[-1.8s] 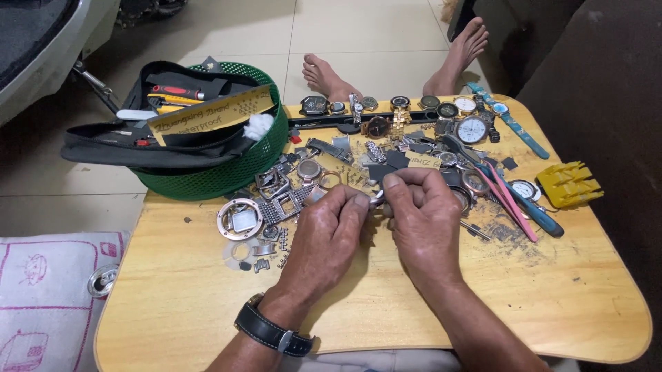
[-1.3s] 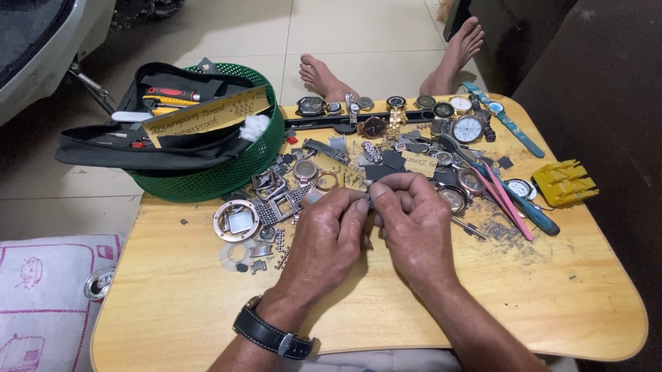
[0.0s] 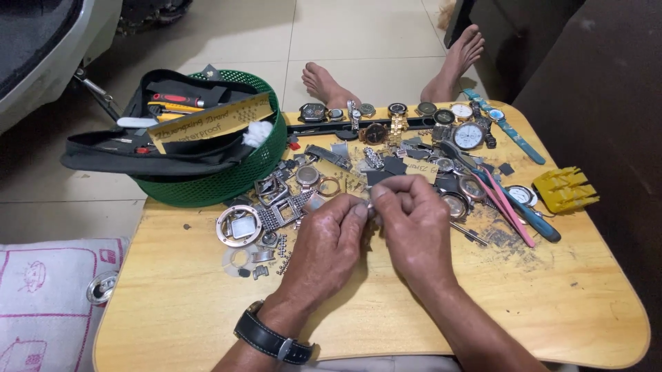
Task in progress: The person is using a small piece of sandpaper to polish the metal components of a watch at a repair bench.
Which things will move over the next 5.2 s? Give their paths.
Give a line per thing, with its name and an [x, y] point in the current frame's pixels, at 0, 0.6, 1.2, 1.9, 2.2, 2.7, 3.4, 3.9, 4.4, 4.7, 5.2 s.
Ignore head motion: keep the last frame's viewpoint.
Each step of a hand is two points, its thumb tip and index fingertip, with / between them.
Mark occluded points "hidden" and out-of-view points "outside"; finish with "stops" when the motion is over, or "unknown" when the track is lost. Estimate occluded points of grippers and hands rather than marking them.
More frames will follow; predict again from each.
left hand: [360, 207]/[374, 218] [359, 205]/[375, 215] [366, 212]/[381, 211] [363, 212]/[376, 198] [360, 211]/[374, 197] [361, 210]/[373, 194] [358, 208]/[372, 200] [362, 208]/[377, 209] [360, 205]/[372, 210] stops
right hand: [380, 192]/[380, 188] [378, 194]/[379, 189] [385, 189]/[384, 184] [382, 189]/[383, 185] [377, 190]/[378, 186] [386, 186]/[384, 182] [374, 192]/[375, 187] [380, 183]/[383, 176] [378, 187]/[381, 181] [374, 188]/[377, 183] [395, 183]/[393, 178]

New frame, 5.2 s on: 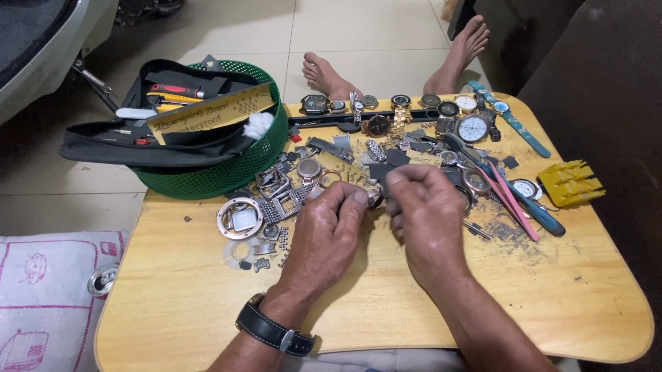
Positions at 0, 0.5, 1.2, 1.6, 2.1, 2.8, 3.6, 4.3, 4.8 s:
small silver watch case: [371, 198] [368, 195] [361, 190] [367, 197] stops
small dark sandpaper piece: [384, 186] [375, 189] [367, 187] [377, 188] [374, 187] [375, 187] [371, 190] stops
left hand: [357, 195]/[372, 207] [357, 198]/[373, 198] [355, 195]/[371, 196] [358, 198]/[374, 199] [362, 202]/[375, 200] [363, 201]/[376, 201] [359, 200]/[372, 193] [365, 208]/[375, 213] [360, 206]/[372, 207]
right hand: [397, 177]/[395, 172] [384, 185]/[384, 180] [374, 189]/[373, 184] [385, 183]/[384, 178] [385, 184]/[381, 176] [385, 186]/[378, 174] [383, 195]/[375, 182] [381, 196]/[375, 179] [379, 195]/[372, 185]

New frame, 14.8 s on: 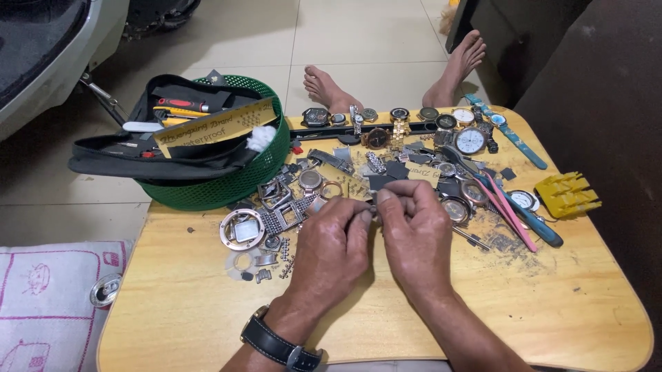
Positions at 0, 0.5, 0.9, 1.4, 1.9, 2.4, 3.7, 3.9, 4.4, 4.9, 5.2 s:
small dark sandpaper piece: [375, 198] [376, 197] [373, 199] [371, 200] [369, 199] [369, 199] [361, 200] [369, 201] stops
right hand: [382, 200]/[385, 191] [386, 193]/[385, 185] [383, 197]/[382, 188] [383, 199]/[381, 192] [381, 199]/[378, 192] [375, 207]/[375, 197] [367, 213]/[372, 197] [375, 209]/[371, 202] [381, 197]/[375, 195] [385, 195]/[375, 190] [383, 199]/[372, 197]

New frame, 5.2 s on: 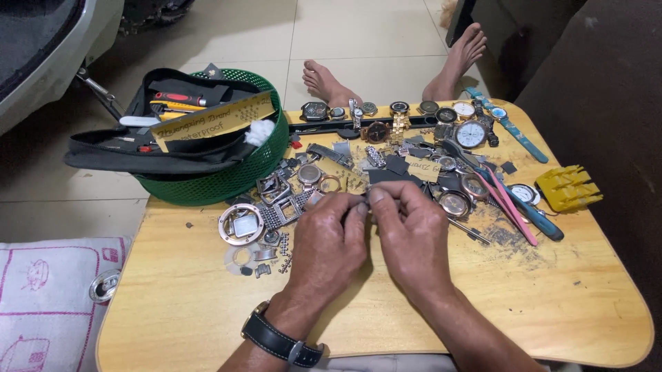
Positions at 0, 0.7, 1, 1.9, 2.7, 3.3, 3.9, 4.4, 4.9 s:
small dark sandpaper piece: [368, 195] [370, 193] [369, 195] [367, 196] [383, 189] [373, 194] [382, 186] [373, 190] [369, 193]
right hand: [382, 194]/[371, 192] [381, 194]/[372, 192] [381, 194]/[373, 192] [376, 200]/[369, 198] [393, 185]/[386, 180] [384, 189]/[377, 186] [393, 183]/[387, 177] [383, 188]/[375, 184] [381, 191]/[371, 189]

